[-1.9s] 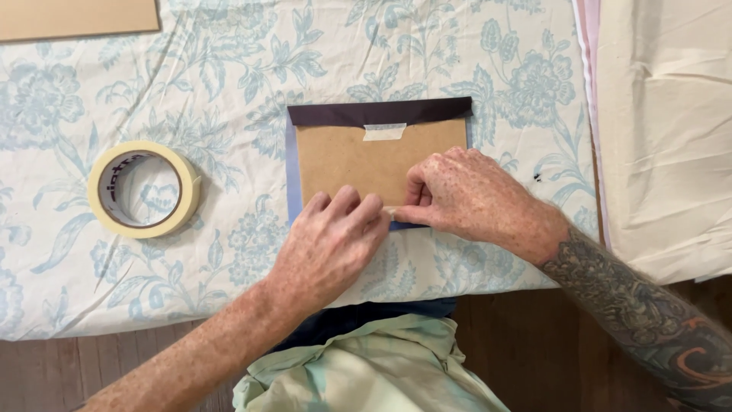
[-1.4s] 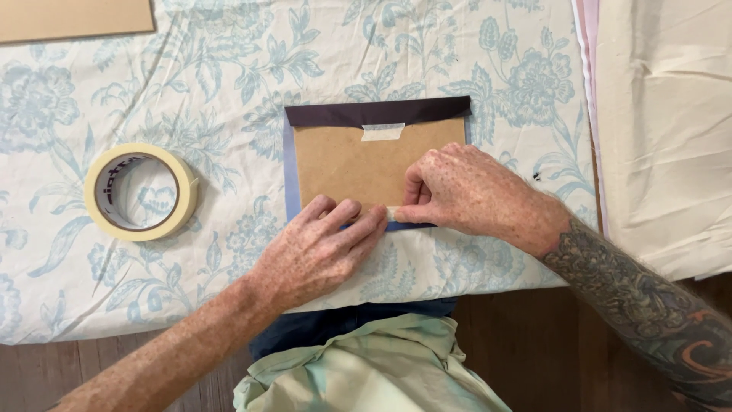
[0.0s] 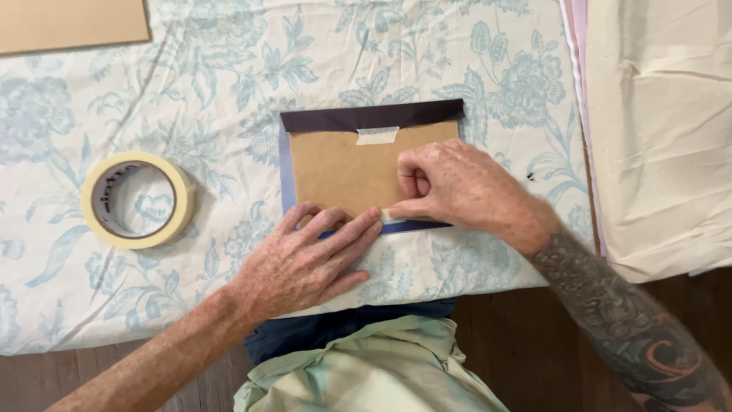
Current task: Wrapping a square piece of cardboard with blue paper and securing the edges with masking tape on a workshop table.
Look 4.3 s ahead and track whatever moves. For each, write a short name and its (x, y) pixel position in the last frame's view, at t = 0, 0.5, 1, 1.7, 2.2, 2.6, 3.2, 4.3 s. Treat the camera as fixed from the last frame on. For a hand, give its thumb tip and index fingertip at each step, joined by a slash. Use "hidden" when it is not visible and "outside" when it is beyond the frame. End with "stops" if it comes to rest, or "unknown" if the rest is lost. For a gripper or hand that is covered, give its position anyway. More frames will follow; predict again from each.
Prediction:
left hand: (371, 272)/(374, 227) (367, 274)/(362, 231) (367, 276)/(352, 234) (367, 277)/(354, 236) (374, 280)/(359, 231) (309, 232)/(303, 195) (340, 200)/(345, 115) (348, 136)/(351, 105)
right hand: (393, 216)/(417, 203) (411, 213)/(421, 205) (372, 209)/(398, 217) (370, 216)/(396, 224) (401, 211)/(424, 218) (463, 177)/(459, 157) (406, 151)/(389, 103) (415, 267)/(417, 260)

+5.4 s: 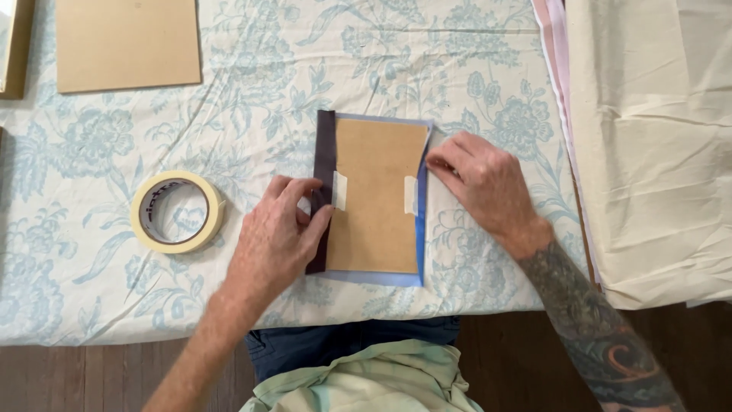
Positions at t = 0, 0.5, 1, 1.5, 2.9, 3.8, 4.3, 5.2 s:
cardboard wrapped in blue paper: (373, 198) (369, 199) (375, 195) (368, 194) (366, 195) (366, 196) (367, 201) (392, 147)
left hand: (329, 210)/(318, 184) (307, 242)/(318, 225) (327, 245)/(331, 230) (319, 260)/(325, 238) (318, 277)/(333, 263) (325, 266)/(307, 225) (300, 217)/(292, 176) (315, 145)/(321, 128)
right hand: (431, 162)/(434, 160) (433, 238)/(429, 212) (441, 235)/(432, 205) (430, 254)/(423, 228) (394, 273)/(390, 260) (421, 253)/(421, 223) (440, 230)/(437, 196) (467, 128)/(475, 111)

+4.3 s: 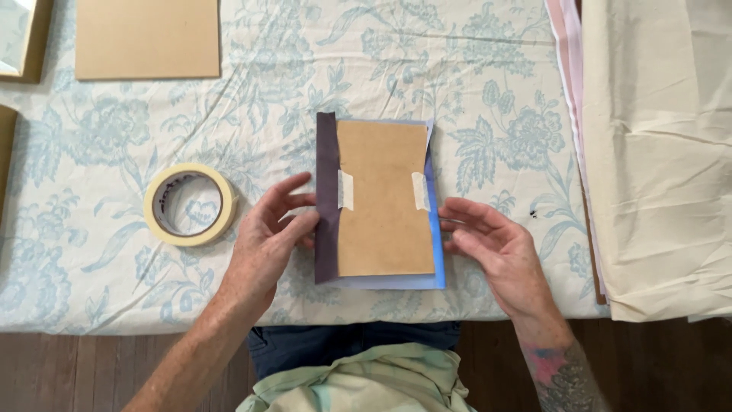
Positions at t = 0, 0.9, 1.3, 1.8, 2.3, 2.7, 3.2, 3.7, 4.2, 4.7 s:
cardboard wrapped in blue paper: (380, 203) (408, 150) (408, 152) (436, 124) (412, 167) (415, 170) (414, 173) (417, 173) (413, 169) (409, 184)
left hand: (314, 215)/(306, 174) (335, 144)/(340, 128) (336, 147)/(344, 133) (348, 127)/(352, 106) (356, 138)/(380, 133) (335, 135)/(366, 131) (339, 131)/(369, 130) (352, 138)/(375, 124) (380, 157)/(370, 99) (380, 160)/(344, 100)
right hand: (450, 234)/(449, 200) (483, 135)/(490, 118) (487, 139)/(492, 123) (510, 151)/(528, 130) (498, 233)/(522, 214) (500, 163)/(502, 140) (499, 160)/(497, 137) (501, 156)/(501, 135) (502, 151)/(501, 132) (494, 157)/(504, 151)

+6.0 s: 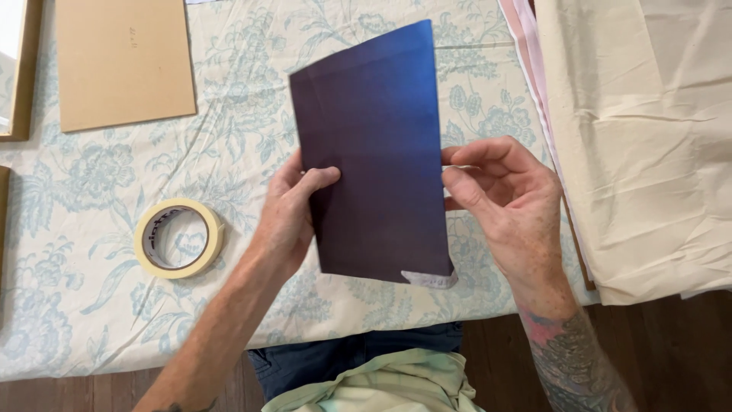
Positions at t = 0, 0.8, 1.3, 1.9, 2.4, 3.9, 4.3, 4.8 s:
cardboard wrapped in blue paper: (373, 166) (350, 148) (375, 177) (397, 202) (344, 176) (338, 255) stops
left hand: (335, 170)/(338, 139) (307, 157)/(301, 119) (345, 163)/(345, 138) (386, 180)/(404, 153) (307, 198)/(304, 166) (395, 206)/(404, 197) (401, 218)/(405, 203) (400, 216)/(400, 195)
right hand: (446, 174)/(456, 164) (418, 265)/(435, 225) (444, 239)/(453, 229) (410, 288)/(425, 280) (423, 261)/(440, 185) (428, 236)/(433, 196) (413, 223)/(417, 216) (413, 213)/(417, 209)

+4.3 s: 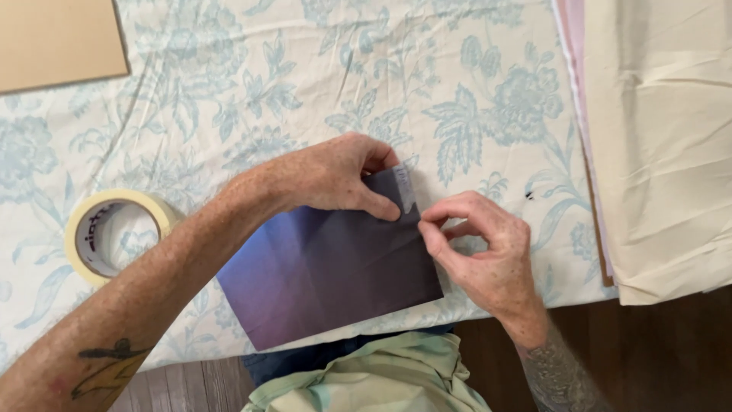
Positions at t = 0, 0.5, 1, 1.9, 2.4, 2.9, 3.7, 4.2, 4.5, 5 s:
left hand: (400, 214)/(405, 191) (398, 209)/(398, 180) (397, 205)/(402, 174) stops
right hand: (415, 222)/(420, 215) (416, 208)/(420, 206) (413, 204)/(415, 215) (415, 199)/(416, 211) (407, 200)/(409, 213) (410, 198)/(412, 210) stops

